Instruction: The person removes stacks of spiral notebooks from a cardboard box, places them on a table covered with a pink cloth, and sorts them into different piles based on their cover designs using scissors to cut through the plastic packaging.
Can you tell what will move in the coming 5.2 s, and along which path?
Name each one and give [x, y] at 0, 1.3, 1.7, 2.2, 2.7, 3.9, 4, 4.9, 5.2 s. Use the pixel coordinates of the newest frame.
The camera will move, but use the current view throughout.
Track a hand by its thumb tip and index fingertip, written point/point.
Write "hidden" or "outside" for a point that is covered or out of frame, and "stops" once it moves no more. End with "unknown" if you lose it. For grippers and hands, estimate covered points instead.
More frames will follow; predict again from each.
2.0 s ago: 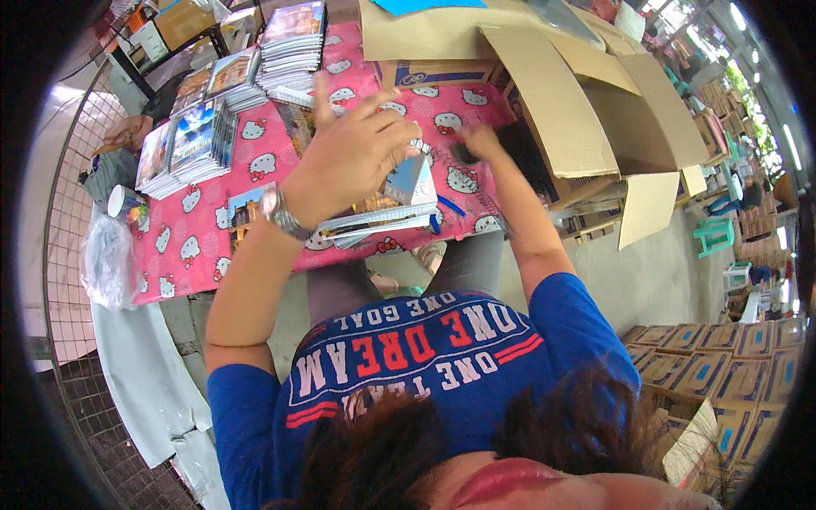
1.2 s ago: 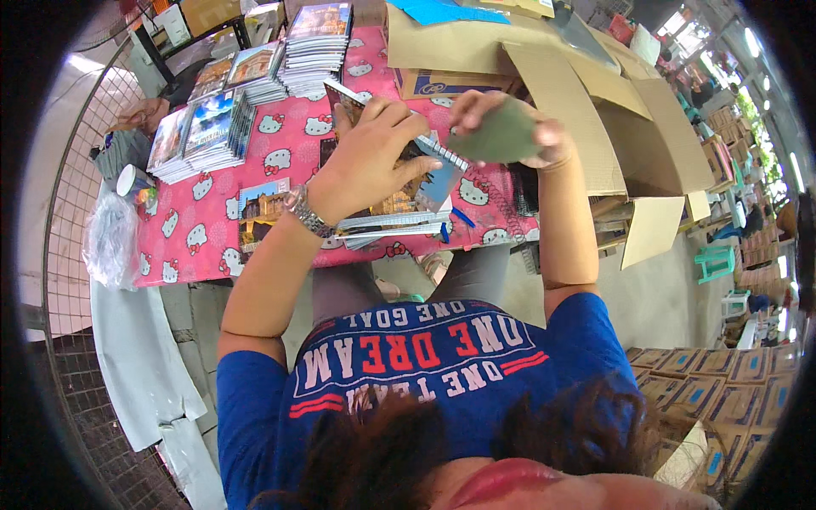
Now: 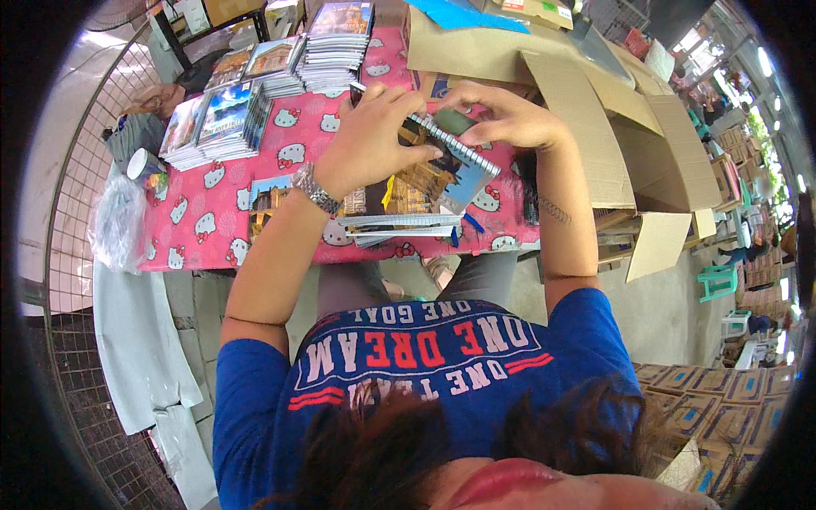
spiral notebook with castle cover: [414, 172] [435, 168] [425, 134] [405, 130] [403, 136] [279, 211] [279, 210] [298, 189] [298, 189]
spiral notebook with castle cover: hidden [394, 195] [394, 195] [394, 195] [394, 195] [394, 195] [394, 195] [413, 174] [419, 178]
dark green rubber pad: [454, 122] [429, 96] [455, 141] [475, 176] stops
blue-handled cutting pliers: [464, 227] [464, 227] [464, 227] [498, 204] [398, 168] [467, 230] stops
black spiral binding coil: [478, 159] [455, 138] [444, 99] [424, 90] [426, 99] [309, 212] [308, 210] hidden hidden
left hand: [434, 156]/[418, 114] [397, 129]/[386, 106] [384, 109]/[378, 98] [376, 119]/[370, 113] [373, 139]/[375, 118] [288, 225]/[270, 209] [286, 225]/[268, 210] [412, 144]/[410, 133] [413, 141]/[412, 126]
right hand: [490, 132]/[447, 110] [462, 98]/[415, 92] [465, 161]/[468, 150] [481, 221]/[496, 199] [415, 195]/[413, 148] [511, 185]/[520, 184] [517, 181]/[524, 182] [501, 160]/[500, 150] [492, 162]/[492, 149]

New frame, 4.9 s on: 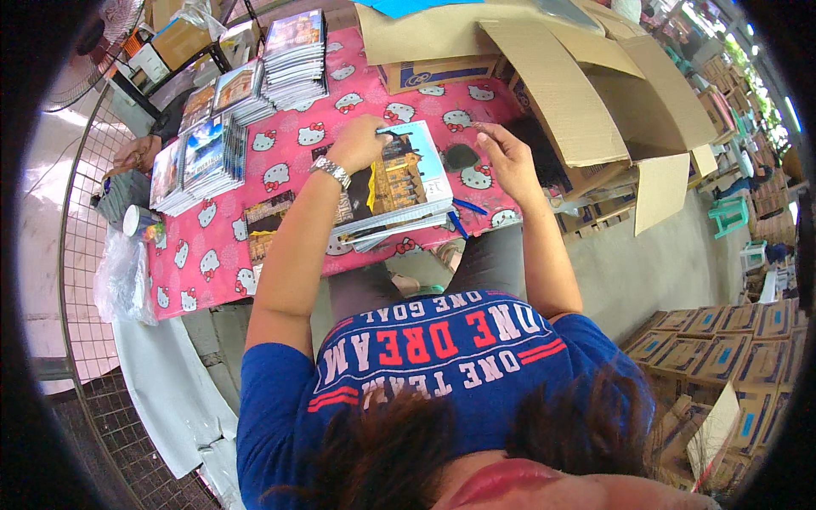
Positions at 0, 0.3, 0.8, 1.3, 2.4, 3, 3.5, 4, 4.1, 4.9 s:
spiral notebook with castle cover: [385, 175] [390, 179] [413, 158] [477, 149] [562, 180] [455, 142] [428, 142] [424, 143] [421, 142] [416, 153]
black spiral binding coil: [491, 133] [475, 137] [483, 131] [460, 148] hidden [476, 130] [469, 133] [468, 133] [470, 134] [487, 178]
left hand: [389, 141]/[384, 130] [388, 138]/[384, 123] [368, 120]/[368, 105] [382, 131]/[396, 117] [396, 135]/[411, 109] [426, 130]/[429, 115] [428, 131]/[426, 117] [419, 136]/[433, 111] [423, 137]/[432, 115] [416, 160]/[419, 139]
right hand: [479, 137]/[476, 127] [470, 141]/[468, 127] [479, 130]/[469, 111] [428, 157]/[434, 155] [406, 182]/[436, 130] [458, 134]/[448, 120] [456, 117]/[444, 111] [455, 129]/[452, 107] [450, 126]/[447, 100] [445, 173]/[452, 155]

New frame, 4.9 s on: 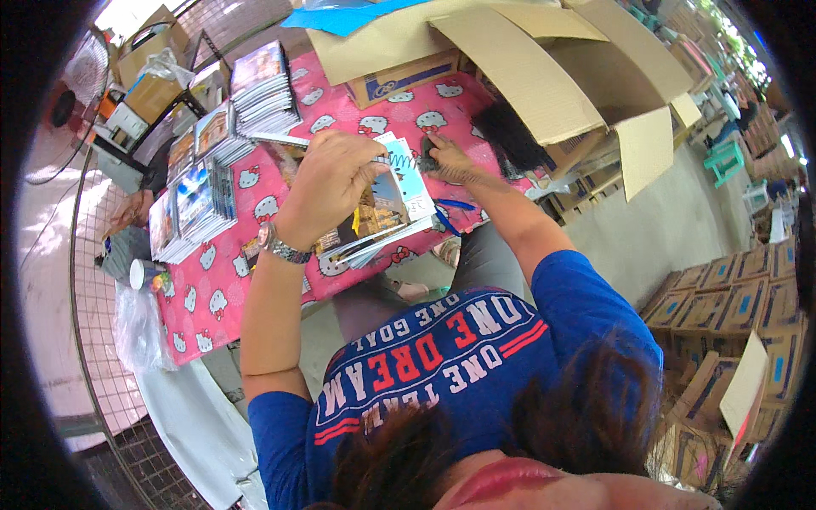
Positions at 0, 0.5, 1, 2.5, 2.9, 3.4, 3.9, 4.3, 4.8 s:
spiral notebook with castle cover: [334, 181] [338, 185] [344, 186] [349, 184] [359, 183] [359, 176] [323, 144] [334, 154] [338, 153]
dark green rubber pad: [428, 157] [430, 130] [394, 151] [367, 134] [353, 133] [353, 114] [438, 161] [427, 166] [427, 166]
blue-handled cutting pliers: [449, 212] [449, 212] [449, 212] [449, 212] [449, 212] [449, 212] [449, 212] [456, 163] [345, 186]
black spiral binding coil: [453, 176] [458, 164] [465, 188] [420, 143] [409, 142] [393, 134] [338, 102] [351, 105] [358, 108]
left hand: [380, 175]/[379, 154] [386, 180]/[361, 159] [395, 177]/[368, 151] [368, 167]/[338, 141] [343, 160]/[321, 135] [337, 157]/[313, 138] [309, 145]/[302, 141] [318, 150]/[309, 147] [320, 165]/[313, 151]
right hand: [427, 177]/[430, 157] [440, 125]/[401, 133] [449, 148]/[406, 141] [404, 131]/[369, 118] [389, 127]/[352, 117] [369, 126]/[340, 122] [433, 191]/[438, 162] [447, 181]/[453, 151] [368, 201]/[350, 155]

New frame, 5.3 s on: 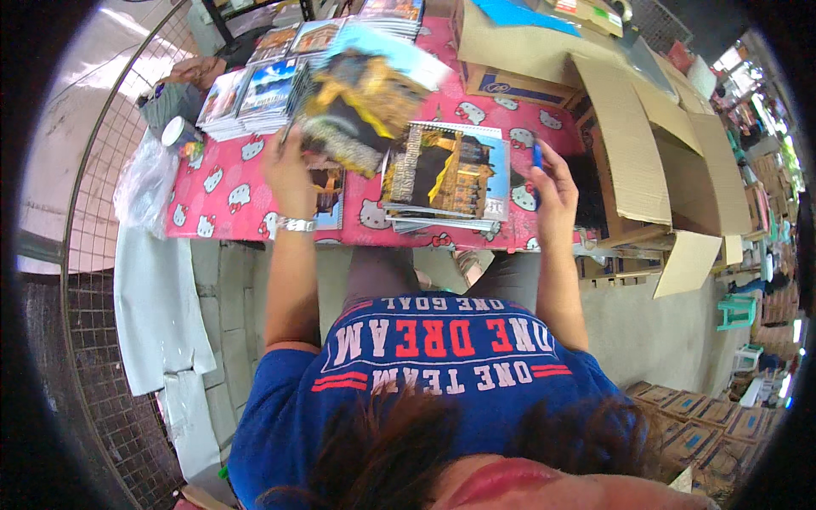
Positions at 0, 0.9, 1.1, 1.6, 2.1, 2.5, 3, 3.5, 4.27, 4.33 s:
spiral notebook with castle cover: [363, 99] [316, 191] [334, 177] stops
spiral notebook with castle cover: [446, 170] [446, 170] [446, 170] [462, 164] [468, 159] [467, 158] [487, 137] [526, 135] stops
blue-handled cutting pliers: [537, 166] [501, 232] stops
black spiral binding coil: [414, 137] [340, 193] [340, 191] hidden hidden hidden hidden hidden hidden hidden
black spiral binding coil: hidden hidden hidden [569, 174] [558, 177] [535, 200] [524, 172] [555, 150] stops
left hand: [301, 135]/[300, 127] [281, 220]/[275, 216] [287, 186]/[280, 181] [454, 135]/[451, 122] [472, 202]/[473, 190] [470, 192]/[477, 180] [488, 135]/[490, 104] [498, 135]/[501, 115] [506, 135]/[498, 118] [507, 136]/[499, 118]
right hand: [525, 173]/[530, 150] [563, 190]/[570, 183] [572, 181]/[574, 173] [561, 171]/[564, 166] [548, 181]/[543, 168] [533, 183]/[519, 185] [501, 176]/[512, 158] [551, 157]/[545, 134] [546, 157]/[544, 138] [546, 159]/[543, 141]

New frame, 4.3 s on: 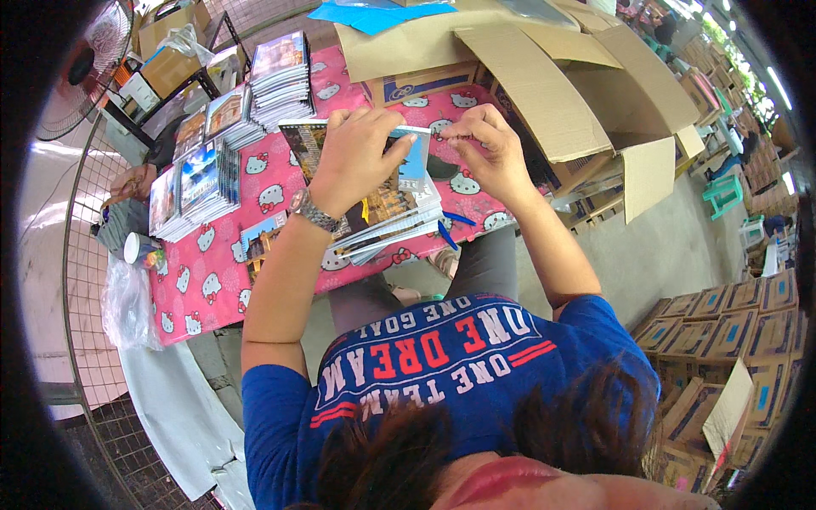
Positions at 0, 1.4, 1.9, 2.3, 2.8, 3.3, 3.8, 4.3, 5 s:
spiral notebook with castle cover: [357, 156] [399, 134] [369, 171] [376, 164] [374, 170] [376, 174] [373, 174] [376, 176] [382, 171]
dark green rubber pad: [441, 167] [468, 159] [445, 107] [456, 138] [465, 134] [434, 134] [429, 107] [398, 118] [374, 106]
black spiral binding coil: [462, 138] [509, 175] [497, 183] [482, 170] [479, 174] [457, 157] [443, 153] [423, 142] [412, 135]
left hand: [408, 140]/[397, 126] [385, 153]/[400, 127] [415, 170]/[393, 145] [426, 170]/[404, 142] [424, 173]/[405, 139] [410, 170]/[390, 133] [388, 163]/[369, 128] [373, 152]/[357, 124] [355, 148]/[338, 130]
right hand: [455, 145]/[444, 130] [426, 139]/[435, 142] [464, 111]/[450, 105] [482, 143]/[463, 127] [478, 150]/[457, 139] [461, 142]/[445, 134] [452, 126]/[433, 122] [425, 124]/[412, 117] [410, 96]/[394, 98]

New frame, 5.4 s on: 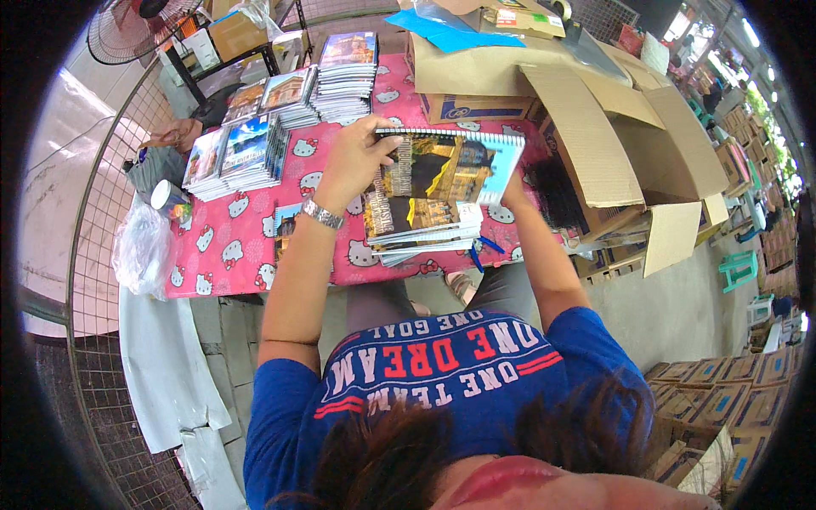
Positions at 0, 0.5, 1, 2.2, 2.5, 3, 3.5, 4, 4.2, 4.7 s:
spiral notebook with castle cover: [444, 166] [408, 154] [420, 150] [304, 238] [314, 225] stops
notebook with castle cover: [418, 217] [418, 217] [418, 217] [418, 217] [418, 217] [429, 192] [437, 188] [451, 182] [446, 181] [435, 180]
dark green rubber pad: [467, 160] [486, 194] [486, 194] [486, 194] [486, 194] [486, 194] [486, 194] hidden hidden hidden
blue-handled cutting pliers: [483, 250] [509, 213] [417, 185] [482, 246] stops
black spiral binding coil: [450, 133] [428, 120] [433, 123] [329, 239] [330, 237] hidden hidden hidden hidden hidden
black spiral binding coil: hidden hidden hidden hidden hidden [533, 171] [529, 167] [473, 174] [472, 170] [475, 165]
left hand: [402, 140]/[396, 130] [394, 145]/[387, 136] [388, 158]/[389, 146] [305, 251]/[288, 232] [310, 208]/[301, 197] [414, 165]/[410, 155] [411, 160]/[410, 146] [396, 151]/[393, 140] stops
right hand: [480, 179]/[484, 174] [495, 224]/[514, 202] [421, 209]/[422, 168] [535, 195]/[542, 192] [544, 181]/[546, 179] [527, 169]/[527, 163] [522, 166]/[518, 155] [453, 166]/[440, 168] [452, 166]/[443, 168] [449, 168]/[450, 174]

